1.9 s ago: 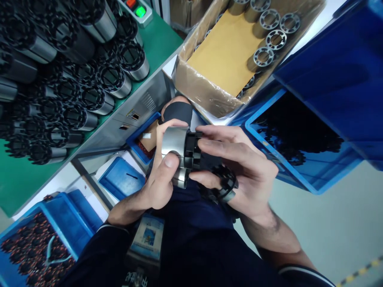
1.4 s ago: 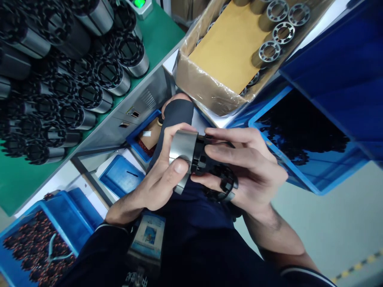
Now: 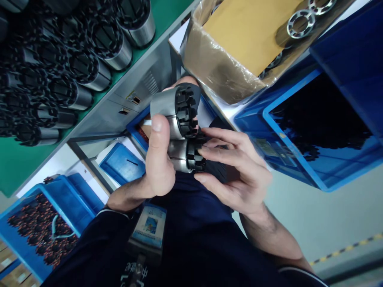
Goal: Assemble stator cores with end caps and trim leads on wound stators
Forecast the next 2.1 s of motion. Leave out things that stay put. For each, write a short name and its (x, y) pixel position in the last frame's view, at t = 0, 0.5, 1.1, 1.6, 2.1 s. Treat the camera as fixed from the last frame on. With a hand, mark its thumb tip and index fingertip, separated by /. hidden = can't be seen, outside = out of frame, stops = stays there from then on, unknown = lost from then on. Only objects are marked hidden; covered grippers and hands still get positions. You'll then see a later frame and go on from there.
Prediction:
steel stator core: hidden hidden (176, 140) (197, 168) (200, 172)
steel stator core: (187, 149) (190, 149) (202, 176) (198, 148) (200, 150)
black plastic end cap: (196, 155) (204, 142) hidden hidden hidden
right hand: (189, 174)/(195, 151) (180, 168)/(198, 138) (188, 179)/(189, 153) (283, 132)/(285, 130) (268, 141)/(270, 136)

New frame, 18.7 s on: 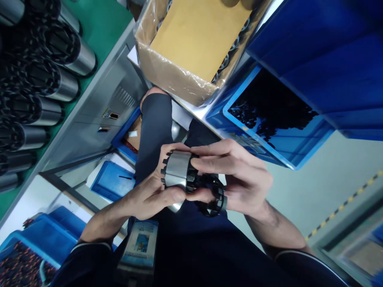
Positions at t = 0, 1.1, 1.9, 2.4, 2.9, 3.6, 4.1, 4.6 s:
steel stator core: (178, 170) hidden (150, 126) (153, 128) (155, 130) (144, 143) (141, 136) (148, 137)
steel stator core: (175, 205) hidden (160, 161) (160, 163) (160, 165) (150, 175) (152, 169) (156, 172)
black plastic end cap: (192, 173) hidden (163, 123) (165, 125) (167, 127) (155, 140) (153, 132) (160, 133)
black plastic end cap: (211, 197) (174, 165) (173, 160) (171, 160) (170, 165) (159, 175) (162, 168) (165, 173)
right hand: (182, 196)/(185, 161) (175, 185)/(164, 158) (171, 177)/(176, 153) (173, 177)/(167, 159) (170, 184)/(167, 164) (163, 192)/(154, 173) (161, 181)/(152, 164) (164, 189)/(162, 167)

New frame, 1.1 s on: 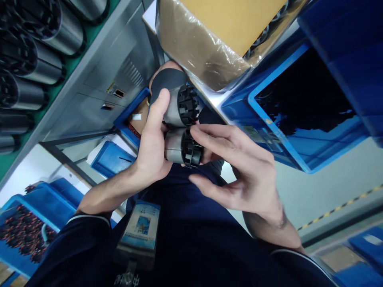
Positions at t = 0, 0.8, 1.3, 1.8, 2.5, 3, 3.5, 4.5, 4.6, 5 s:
steel stator core: hidden (168, 97) (169, 101) (170, 105) (158, 118) (154, 110) (164, 111) (175, 122) (179, 125) (177, 131)
steel stator core: hidden (173, 141) (172, 144) (172, 147) (161, 155) (162, 149) (168, 153) (170, 155) (172, 158) (170, 164)
black plastic end cap: hidden (184, 95) (186, 99) (187, 103) (173, 115) (169, 106) (180, 107) (189, 121) (192, 125) (190, 130)
black plastic end cap: (192, 147) (192, 141) (189, 141) (186, 147) (174, 157) (176, 149) (181, 155) (180, 159) (182, 161) (183, 167)
right hand: (189, 170)/(184, 136) (185, 160)/(200, 131) (185, 161)/(188, 138) (182, 168)/(190, 143) (173, 176)/(172, 152) (173, 164)/(170, 141) (175, 173)/(183, 145) (191, 164)/(180, 166) (195, 165)/(179, 165) (189, 167)/(184, 173)

